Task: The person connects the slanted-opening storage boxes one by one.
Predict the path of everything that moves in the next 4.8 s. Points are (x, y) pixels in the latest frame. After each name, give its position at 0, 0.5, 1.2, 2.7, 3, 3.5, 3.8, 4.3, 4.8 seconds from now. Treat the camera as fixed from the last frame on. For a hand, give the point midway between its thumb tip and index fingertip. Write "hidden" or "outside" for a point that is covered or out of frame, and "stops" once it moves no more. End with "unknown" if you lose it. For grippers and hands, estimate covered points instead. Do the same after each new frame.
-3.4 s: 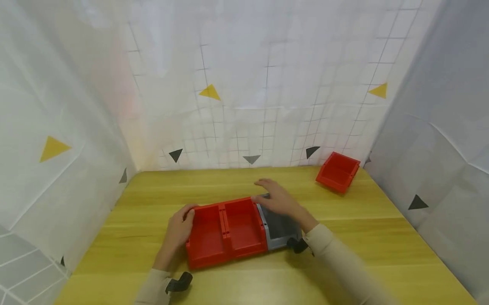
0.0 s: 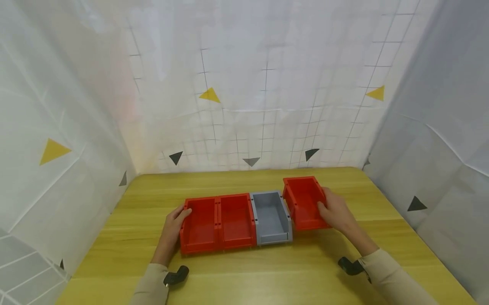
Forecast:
single red slanted-opening storage box: (305, 203) (303, 205) (303, 206) (301, 212) stops
right hand: (324, 196) (323, 198) (323, 200) (322, 205) stops

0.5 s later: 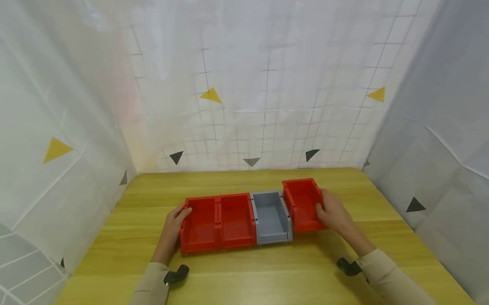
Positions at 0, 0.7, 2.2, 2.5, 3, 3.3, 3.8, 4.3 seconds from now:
right hand: (323, 198) (323, 200) (322, 205) stops

